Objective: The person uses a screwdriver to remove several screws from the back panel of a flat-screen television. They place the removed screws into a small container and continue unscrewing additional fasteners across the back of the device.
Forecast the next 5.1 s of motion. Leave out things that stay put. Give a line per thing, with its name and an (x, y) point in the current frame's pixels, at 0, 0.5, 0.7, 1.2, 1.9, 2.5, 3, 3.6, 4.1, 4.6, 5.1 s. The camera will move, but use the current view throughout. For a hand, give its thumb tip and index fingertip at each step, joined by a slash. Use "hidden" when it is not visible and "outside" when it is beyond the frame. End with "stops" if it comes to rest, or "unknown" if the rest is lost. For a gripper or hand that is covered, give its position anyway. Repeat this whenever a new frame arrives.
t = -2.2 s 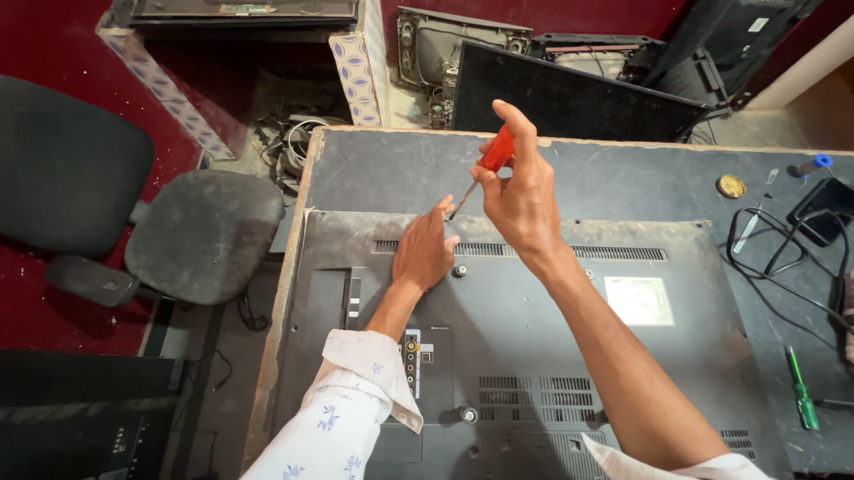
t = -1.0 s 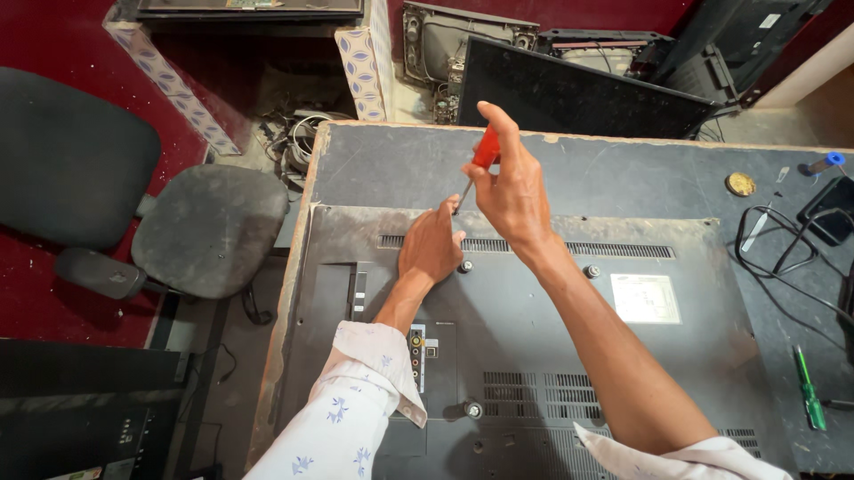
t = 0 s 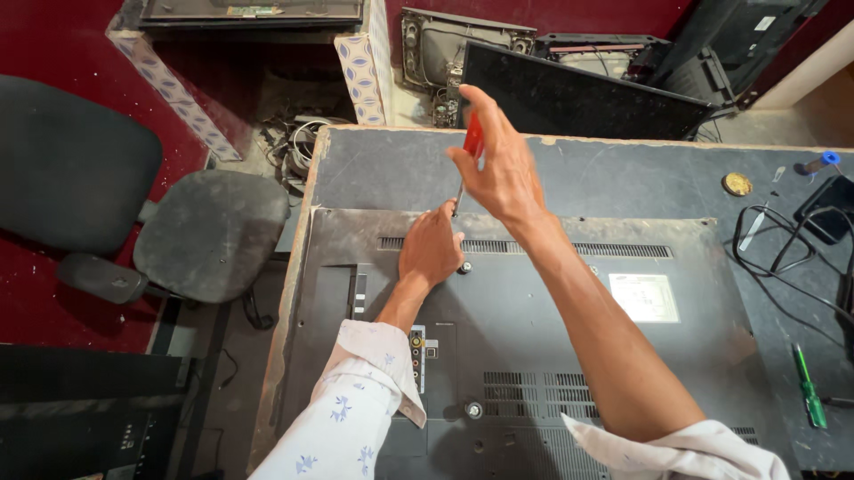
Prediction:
red-handled screwdriver: (471, 152) (467, 150) (466, 150) (467, 145) (465, 146) (465, 148) (468, 146) (463, 148) (654, 181) outside outside
left hand: (459, 237)/(451, 203) (460, 237)/(452, 201) (461, 235)/(452, 203) (461, 235)/(453, 202) (461, 234)/(452, 200) (462, 235)/(453, 201) (462, 235)/(452, 200) (462, 236)/(453, 201) (458, 235)/(452, 203) (594, 333)/(607, 333) (609, 341)/(606, 341)
right hand: (454, 152)/(464, 92) (450, 154)/(457, 93) (452, 153)/(457, 91) (451, 148)/(459, 87) (451, 151)/(453, 86) (454, 155)/(453, 94) (456, 148)/(459, 87) (461, 154)/(457, 107) (634, 176)/(713, 145) outside outside

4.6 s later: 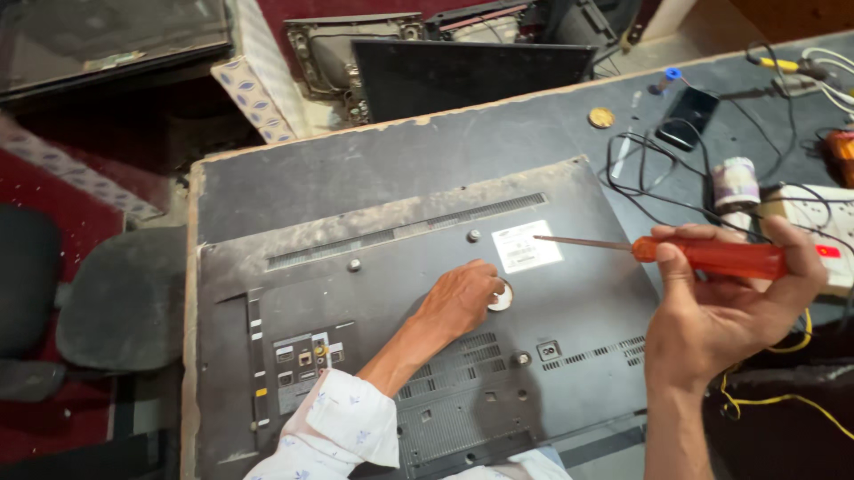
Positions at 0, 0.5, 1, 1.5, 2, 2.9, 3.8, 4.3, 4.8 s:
red-handled screwdriver: (663, 251) (669, 260) (682, 265) (661, 268) (628, 270) (593, 239) (493, 132) (481, 134) (477, 134)
small black screw: hidden hidden hidden (488, 285) (485, 264) (473, 257) (453, 196) stops
left hand: (486, 300)/(496, 296) (502, 302)/(501, 303) (511, 296)/(511, 289) (485, 269)/(486, 261) (479, 270)/(485, 257) (480, 267)/(481, 241) (469, 232)/(449, 181) stops
right hand: (662, 244)/(751, 236) (668, 251)/(759, 240) (678, 257)/(775, 250) (665, 268)/(767, 255) (624, 259)/(725, 237) (584, 235)/(666, 192) (485, 129)/(503, 71) (470, 133)/(481, 78) (466, 132)/(474, 78)

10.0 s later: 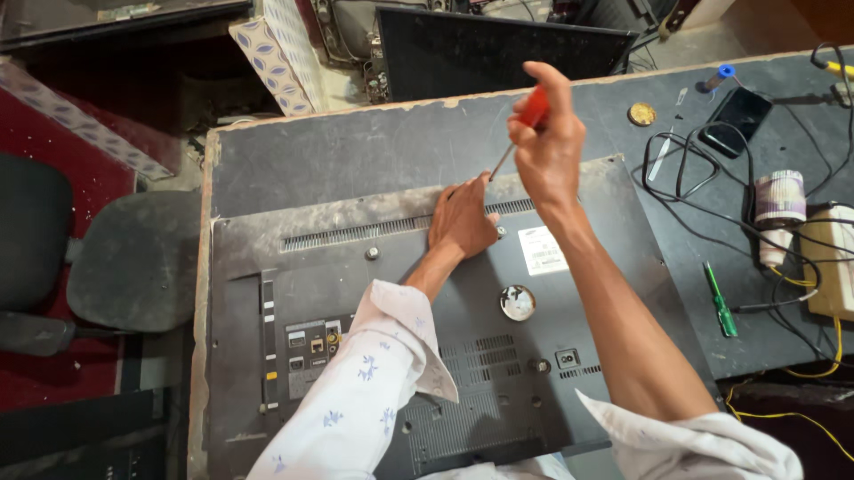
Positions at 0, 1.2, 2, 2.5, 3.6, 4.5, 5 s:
red-handled screwdriver: (523, 125) (736, 313) (724, 384) (557, 399) (340, 396) (326, 340) (293, 330)
small black screw: hidden hidden (495, 293) (428, 317) (338, 358) (240, 363) (247, 364)
left hand: (495, 221)/(484, 171) (518, 297)/(518, 296) (486, 287)/(492, 284) (412, 317)/(421, 311) (319, 354)/(339, 345) (329, 366)/(298, 322) (327, 365)/(297, 323)
right hand: (516, 122)/(529, 69) (731, 308)/(787, 302) (731, 395)/outside (560, 396)/(668, 415) (353, 400)/(375, 366) (337, 337)/(333, 298) (309, 334)/(287, 280)

